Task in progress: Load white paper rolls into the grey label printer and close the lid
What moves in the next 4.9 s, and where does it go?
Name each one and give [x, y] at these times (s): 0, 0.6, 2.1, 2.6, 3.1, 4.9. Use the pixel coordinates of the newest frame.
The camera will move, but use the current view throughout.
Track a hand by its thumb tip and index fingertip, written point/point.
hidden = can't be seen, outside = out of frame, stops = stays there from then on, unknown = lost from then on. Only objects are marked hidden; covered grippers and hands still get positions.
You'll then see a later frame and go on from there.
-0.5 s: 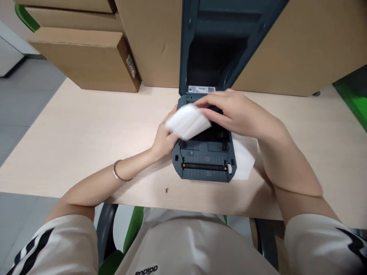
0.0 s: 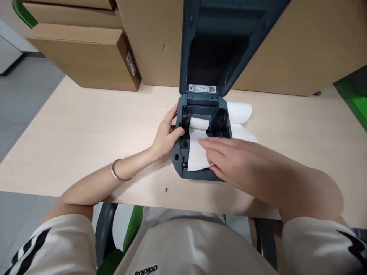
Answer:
grey label printer lid: [222, 38] [222, 38] hidden [213, 129] [209, 131] [248, 36]
small white paper roll: [199, 125] [201, 126] [208, 186] stops
left hand: [182, 130]/[181, 102] [189, 131]/[182, 102] [165, 108]/[182, 104] [167, 107]/[181, 109] [170, 109]/[180, 107] [186, 118]/[177, 101]
right hand: [215, 159]/[205, 158] [212, 184]/[211, 177] unknown

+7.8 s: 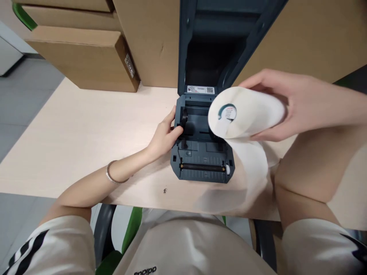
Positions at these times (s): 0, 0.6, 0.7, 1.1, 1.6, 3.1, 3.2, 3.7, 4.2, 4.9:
grey label printer lid: [219, 38] [219, 38] [219, 38] [219, 38] [219, 38] [248, 34] [230, 104] [205, 133] stops
large white label roll: [247, 113] [207, 108] [204, 110] [201, 121] [201, 122] [202, 193] stops
left hand: [181, 128]/[183, 103] [178, 127]/[182, 103] [179, 127]/[183, 103] [180, 128]/[186, 104] [179, 128]/[183, 103] [166, 114]/[177, 103] [165, 113]/[177, 104] [173, 116]/[180, 110] [175, 119]/[179, 113] [171, 131]/[179, 111]
right hand: [238, 136]/[226, 96] [207, 125]/[198, 97] [203, 124]/[195, 99] [206, 145]/[195, 128] [200, 187]/[190, 160] [313, 13]/[239, 39] [261, 65]/[235, 81] [232, 136]/[228, 141] [235, 131]/[240, 134] [231, 134]/[236, 131]

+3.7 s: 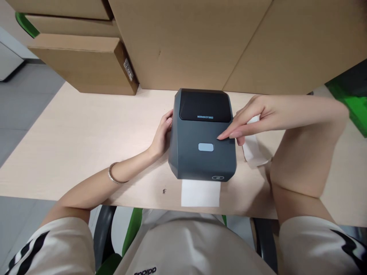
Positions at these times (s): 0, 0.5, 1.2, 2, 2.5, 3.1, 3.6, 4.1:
grey label printer lid: [203, 134] [203, 134] [203, 134] [203, 134] [204, 134] [224, 38] [213, 44] [213, 44]
large white label roll: [201, 193] [201, 193] [201, 193] [201, 193] [201, 193] [201, 193] [201, 193] [198, 121]
left hand: [171, 118]/[178, 112] [173, 120]/[177, 115] [169, 132]/[177, 112] [172, 131]/[176, 107] [172, 131]/[175, 105] [182, 130]/[178, 107] stops
right hand: [227, 136]/[225, 141] [231, 131]/[237, 134] [228, 134]/[233, 132] [225, 136]/[229, 132] [227, 132]/[230, 132] [227, 83]/[237, 94] [211, 100]/[223, 103] [198, 132]/[189, 115]

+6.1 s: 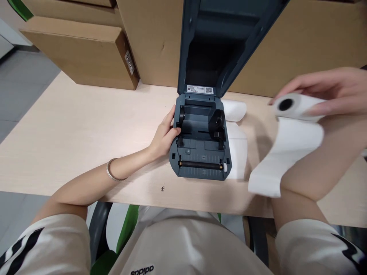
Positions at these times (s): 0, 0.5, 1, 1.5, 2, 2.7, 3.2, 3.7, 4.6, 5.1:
grey label printer lid: [221, 40] [221, 40] [221, 40] [221, 40] [221, 40] [221, 40] [223, 36] [208, 130] [204, 132] [204, 132]
small white paper roll: [298, 107] [200, 113] [195, 128] [198, 126] [198, 126] [201, 184] stops
left hand: [181, 130]/[180, 103] [181, 130]/[182, 104] [180, 130]/[182, 104] [184, 132]/[182, 103] [183, 133]/[181, 103] [178, 118]/[181, 104] [170, 112]/[180, 104] [165, 109]/[178, 102] [170, 113]/[178, 109] [170, 113]/[178, 109]
right hand: [268, 113]/[255, 106] [199, 112]/[192, 105] [200, 142]/[189, 128] [213, 171]/[197, 172] [211, 174]/[191, 173] [247, 131]/[242, 135] [274, 27]/[236, 29] [212, 142]/[200, 102] unknown

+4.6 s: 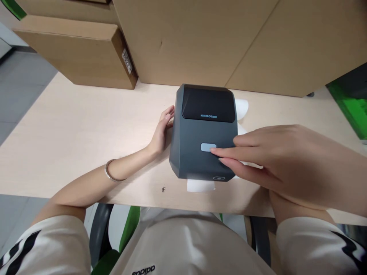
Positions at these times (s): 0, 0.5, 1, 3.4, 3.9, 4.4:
grey label printer lid: [205, 131] [205, 131] [236, 90] [221, 33] stops
left hand: [169, 113]/[177, 108] [169, 113]/[177, 108] [180, 118]/[181, 106] [181, 129]/[186, 103] stops

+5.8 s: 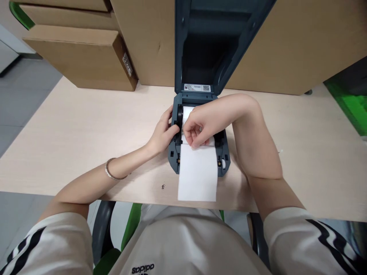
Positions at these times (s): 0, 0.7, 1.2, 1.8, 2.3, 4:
grey label printer lid: [213, 38] hidden hidden [203, 129] [203, 128] [211, 118]
large white label roll: [195, 118] [199, 186] stops
left hand: [177, 128]/[178, 105] [167, 112]/[181, 104] [153, 103]/[169, 92] [191, 164]/[201, 115] [185, 163]/[199, 118] unknown

